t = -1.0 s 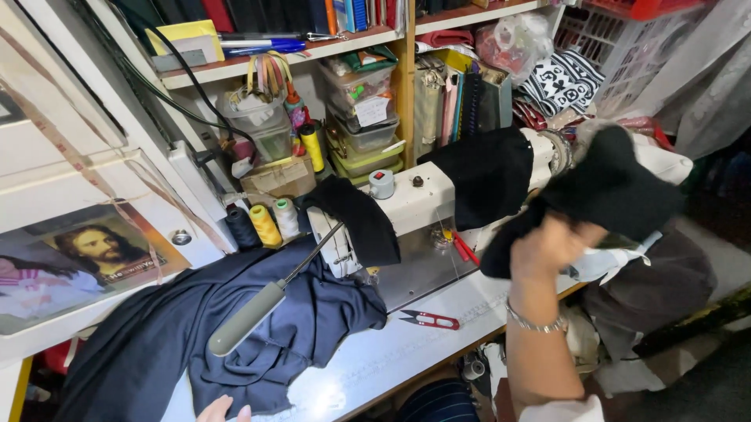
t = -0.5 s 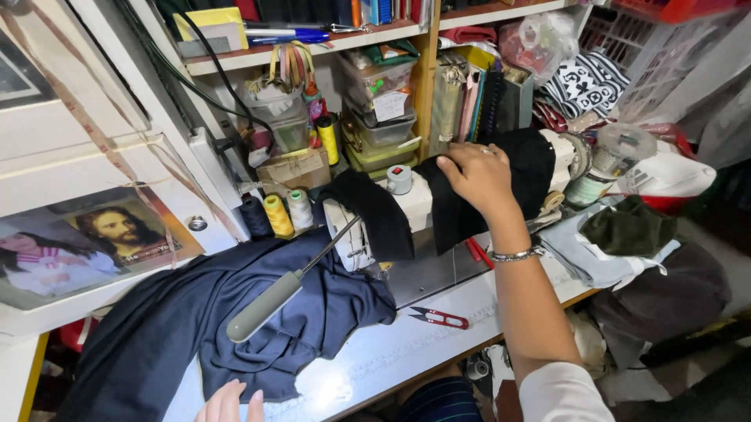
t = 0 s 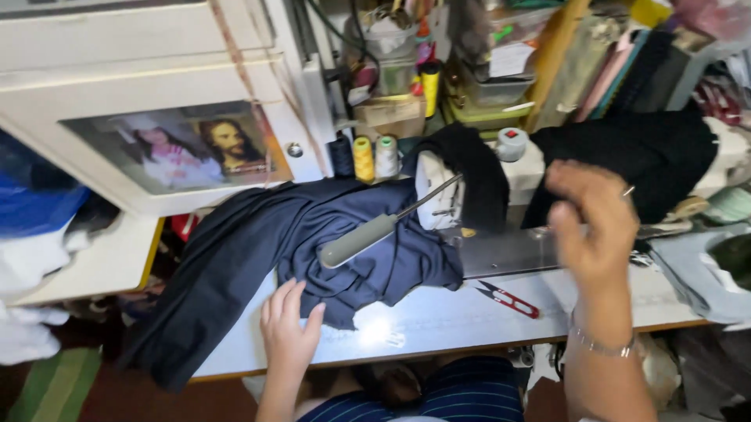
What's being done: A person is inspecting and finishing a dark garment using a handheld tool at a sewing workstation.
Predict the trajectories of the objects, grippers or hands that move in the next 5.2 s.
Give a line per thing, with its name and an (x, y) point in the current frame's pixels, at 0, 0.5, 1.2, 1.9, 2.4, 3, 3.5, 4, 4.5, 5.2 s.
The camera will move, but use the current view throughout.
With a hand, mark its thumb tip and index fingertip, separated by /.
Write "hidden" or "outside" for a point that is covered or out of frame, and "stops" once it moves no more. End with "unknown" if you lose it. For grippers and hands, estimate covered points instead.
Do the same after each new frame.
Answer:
dark navy garment: (293, 258) (298, 261) (293, 274) (305, 265) (183, 393) (198, 339) (310, 321) (348, 327) (348, 316) (365, 350)
left hand: (319, 304)/(303, 284) (283, 296)/(284, 280) (274, 308)/(276, 294) (318, 301)/(336, 281) outside outside (205, 231)/(199, 225) (288, 261)/(286, 247) (300, 352)/(303, 320) (288, 375)/(272, 392)
right hand: (559, 209)/(549, 182) (391, 356)/(383, 333) (557, 245)/(553, 229) (458, 313)/(450, 299) (388, 337)/(368, 337) (478, 265)/(464, 241) (436, 271)/(431, 252) (304, 348)/(301, 322) (390, 220)/(357, 228) (461, 288)/(421, 329)

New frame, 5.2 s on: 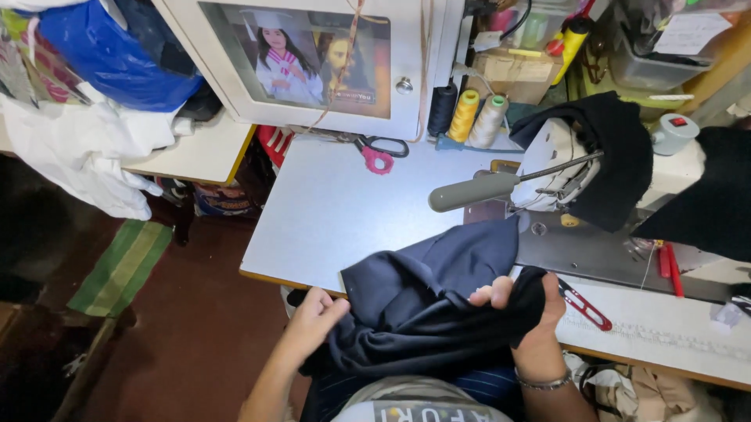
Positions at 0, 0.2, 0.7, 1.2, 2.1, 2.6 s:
dark navy garment: (422, 305) (426, 323) (341, 305) (335, 215) (349, 239) (362, 261)
left hand: (346, 304)/(327, 313) (394, 360)/(379, 342) (273, 292)/(287, 260) (211, 167)/(235, 159) (342, 255)/(328, 221) (302, 250)/(262, 218)
right hand: (553, 276)/(500, 303) (552, 291)/(514, 337) (427, 318)/(401, 269) (450, 163)/(423, 167) (455, 184)/(430, 190) (449, 195)/(453, 188)

